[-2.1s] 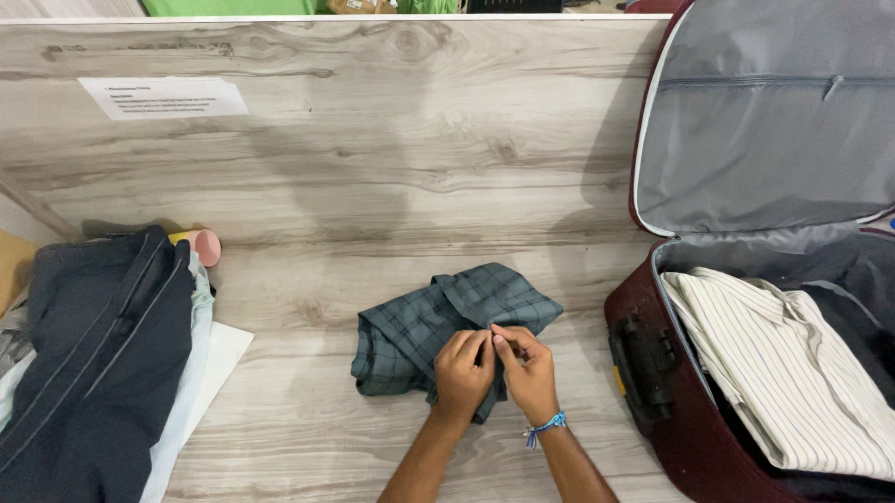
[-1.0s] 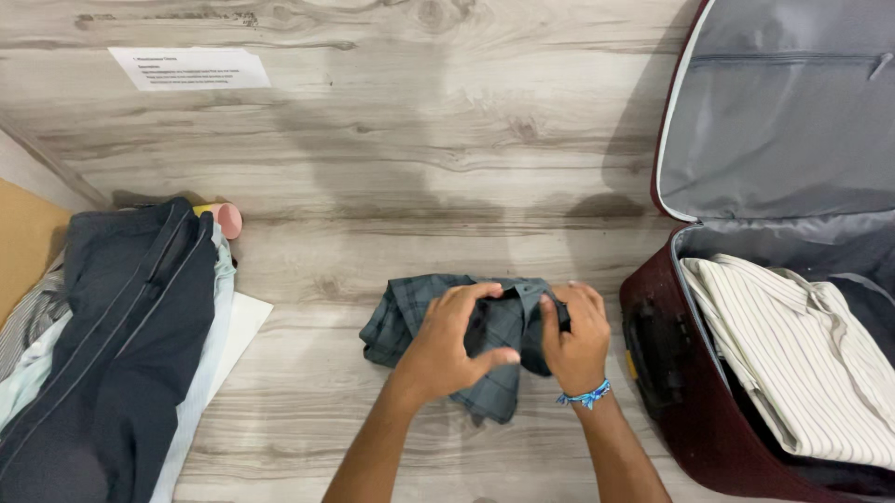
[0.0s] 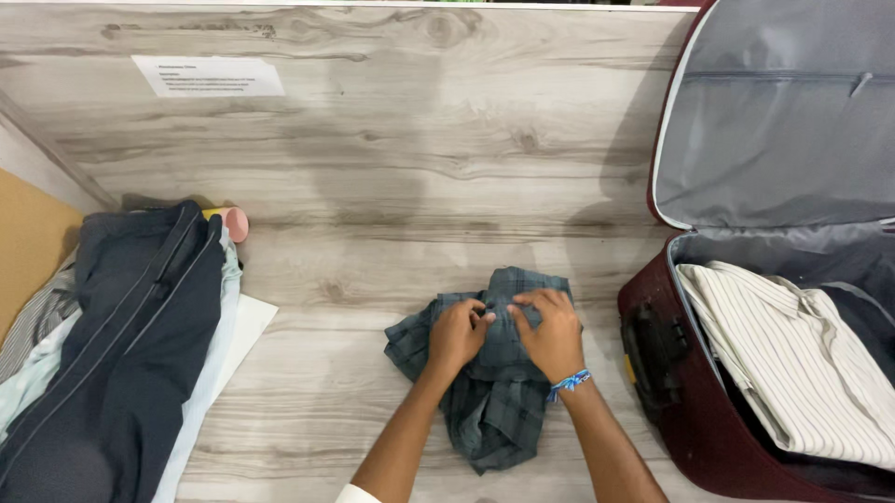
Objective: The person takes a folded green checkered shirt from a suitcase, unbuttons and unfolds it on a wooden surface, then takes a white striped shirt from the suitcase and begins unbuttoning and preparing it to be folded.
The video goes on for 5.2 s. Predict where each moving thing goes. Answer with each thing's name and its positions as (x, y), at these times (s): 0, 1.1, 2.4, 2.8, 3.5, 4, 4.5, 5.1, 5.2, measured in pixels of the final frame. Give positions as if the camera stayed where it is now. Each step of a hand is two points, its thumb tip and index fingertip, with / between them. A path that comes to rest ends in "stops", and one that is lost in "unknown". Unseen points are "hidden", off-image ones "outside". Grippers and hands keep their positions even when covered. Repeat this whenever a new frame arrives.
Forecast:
green checkered shirt: (496, 366) (497, 370) (503, 367) (493, 389) (463, 445) (503, 346) (491, 407) stops
left hand: (496, 315)/(483, 308) (499, 322)/(498, 319) (484, 361)/(477, 345) (372, 471)/(366, 466) (449, 398)/(429, 380) (399, 378)/(395, 380) (338, 445)/(327, 456) (480, 313)/(489, 267) (475, 312)/(483, 279)
right hand: (511, 310)/(518, 297) (507, 326)/(508, 329) (572, 341)/(574, 328) (666, 428)/(669, 416) (507, 417)/(531, 413) (566, 378)/(564, 356) (598, 386)/(605, 371) (558, 301)/(562, 287) (568, 303)/(571, 295)

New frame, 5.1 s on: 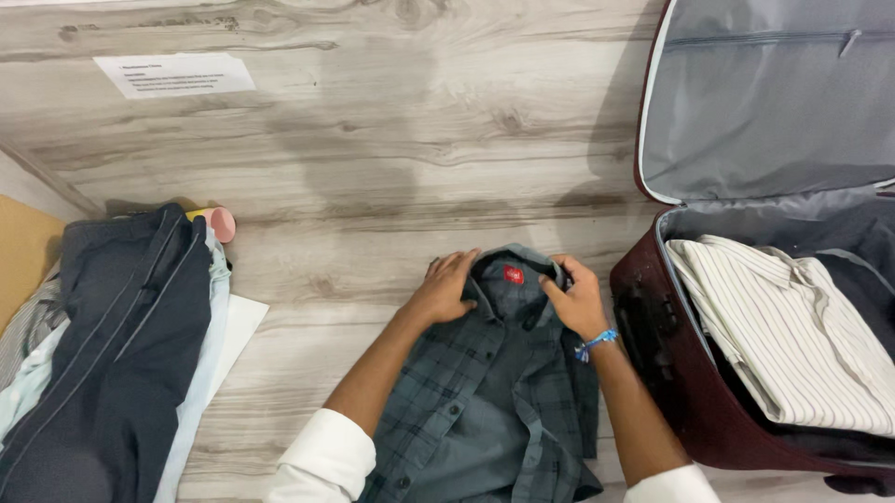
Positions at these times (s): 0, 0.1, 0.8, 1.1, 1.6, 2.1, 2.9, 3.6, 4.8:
green checkered shirt: (489, 391) (487, 393) (467, 361) (458, 364) (442, 368) (433, 389) (448, 358) (402, 369) (397, 364)
left hand: (470, 298)/(475, 251) (464, 296)/(469, 263) (361, 224)/(358, 223) (324, 228)/(329, 221) (272, 267)/(267, 241) (413, 308)/(430, 293) (454, 369)/(433, 326) (479, 422)/(476, 406) (488, 413)/(478, 410)
right hand: (545, 280)/(549, 266) (554, 281)/(557, 274) (591, 333)/(613, 319) (568, 376)/(564, 327) (608, 310)/(603, 293) (526, 384)/(538, 356) (548, 385)/(551, 321) (499, 389)/(512, 353) (492, 420)/(495, 404)

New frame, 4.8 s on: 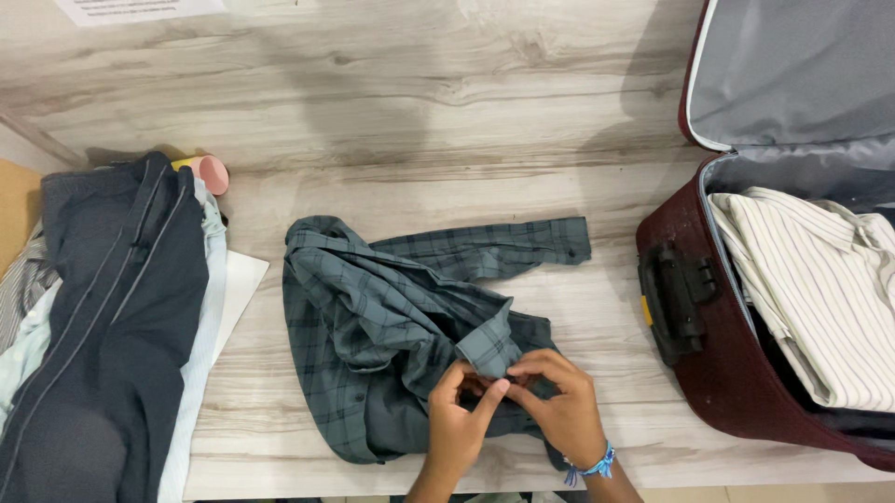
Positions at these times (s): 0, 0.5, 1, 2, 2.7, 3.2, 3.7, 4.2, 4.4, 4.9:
green checkered shirt: (406, 328) (407, 329) (404, 327) (415, 340) (493, 357) (525, 341) (518, 353) (542, 342) (528, 351) (459, 325)
left hand: (504, 382)/(493, 377) (503, 387)/(489, 385) (508, 385)/(494, 381) (369, 359)/(362, 354) (380, 368)/(326, 341) (414, 364)/(381, 327) (383, 393)/(327, 344) (437, 335)/(433, 343) (401, 318)/(406, 341) (238, 268)/(246, 273)
right hand: (508, 388)/(512, 371) (514, 378)/(516, 373) (515, 396)/(508, 369) (497, 412)/(503, 359) (629, 315)/(633, 294) (450, 476)/(468, 397) (615, 350)/(605, 326) (630, 312)/(649, 287) (527, 404)/(556, 333) (655, 347)/(667, 320)

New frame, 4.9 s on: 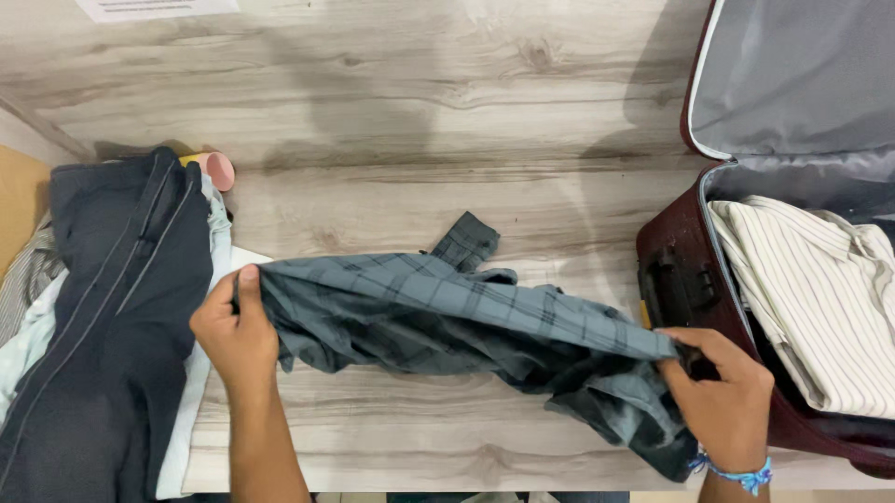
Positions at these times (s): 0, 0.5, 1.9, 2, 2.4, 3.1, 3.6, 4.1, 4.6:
green checkered shirt: (468, 328) (462, 324) (466, 319) (471, 316) (511, 268) (481, 279) (469, 286) (473, 305) (463, 306)
left hand: (253, 266)/(260, 272) (528, 403)/(503, 345) (343, 344)/(352, 331) (318, 324)/(326, 312) (296, 277)/(299, 261) (530, 418)/(530, 371) (564, 447)/(565, 438) (396, 362)/(371, 320) (365, 319)/(320, 272)
right hand: (663, 355)/(675, 329) (586, 293)/(584, 259) (629, 375)/(617, 349) (676, 341)/(663, 318) (755, 231)/(761, 194) (634, 267)/(661, 219) (544, 339)/(523, 300) (521, 406)/(528, 397) (570, 223)/(577, 187)

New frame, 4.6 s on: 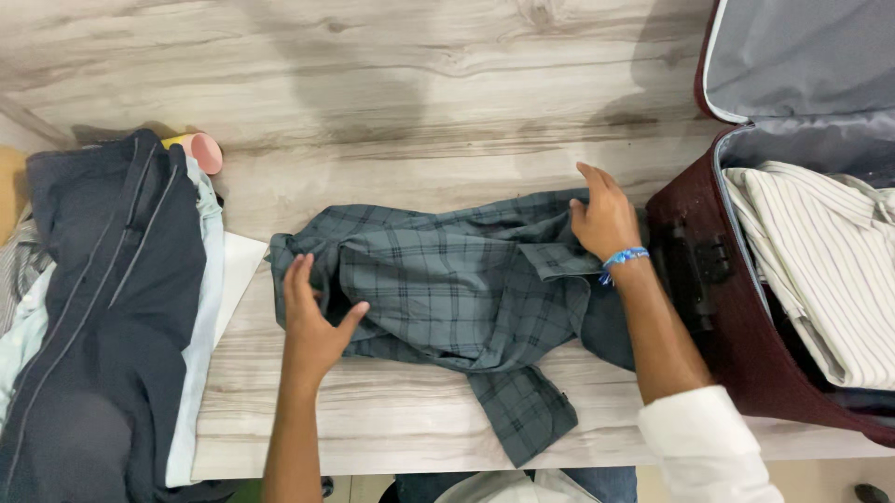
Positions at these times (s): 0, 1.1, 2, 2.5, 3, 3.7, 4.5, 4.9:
green checkered shirt: (461, 291) (427, 319) (419, 330) (431, 314) (453, 189) (485, 266) (502, 274) (505, 270)
left hand: (360, 306)/(311, 258) (247, 380)/(238, 364) (224, 311)/(226, 291) (342, 245)/(339, 251) (154, 31)/(138, 63) (358, 408)/(328, 360) (356, 327)/(340, 321) (415, 350)/(402, 352)
right hand: (573, 202)/(581, 164) (594, 373)/(618, 350) (570, 313)/(580, 268) (439, 242)/(437, 134) outside (520, 380)/(525, 332) (575, 417)/(568, 415) (486, 374)/(488, 343)

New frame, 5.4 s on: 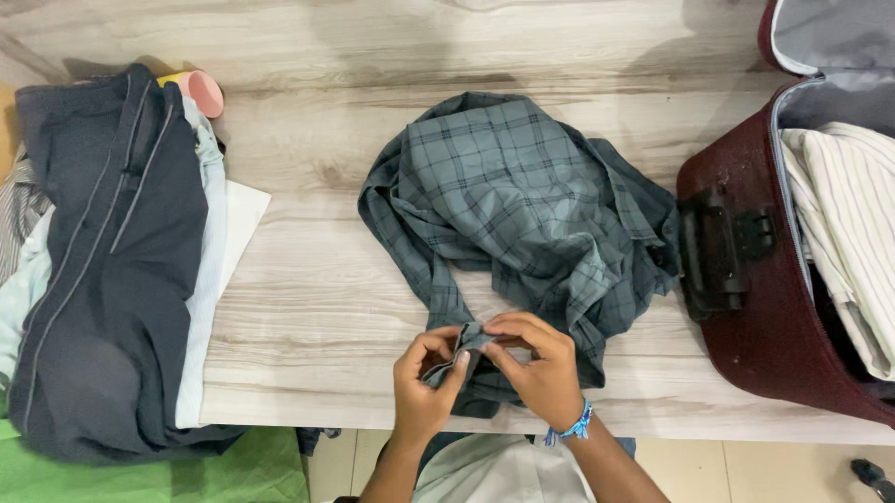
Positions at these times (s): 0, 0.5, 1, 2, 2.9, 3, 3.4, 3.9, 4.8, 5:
left hand: (467, 356)/(451, 358) (473, 376)/(457, 377) (463, 393)/(460, 373) (476, 372)/(479, 368) (475, 375)/(477, 372) (475, 376)/(477, 373) (475, 377)/(479, 373) (473, 381)/(477, 375) (481, 402)/(483, 402) (485, 403)/(488, 401)
right hand: (489, 345)/(490, 328) (495, 353)/(488, 335) (509, 360)/(496, 352) (499, 373)/(498, 361) (516, 376)/(491, 361) (516, 376)/(492, 361) (516, 377)/(491, 362) (515, 379)/(496, 365) (513, 396)/(508, 391) (521, 407)/(513, 391)

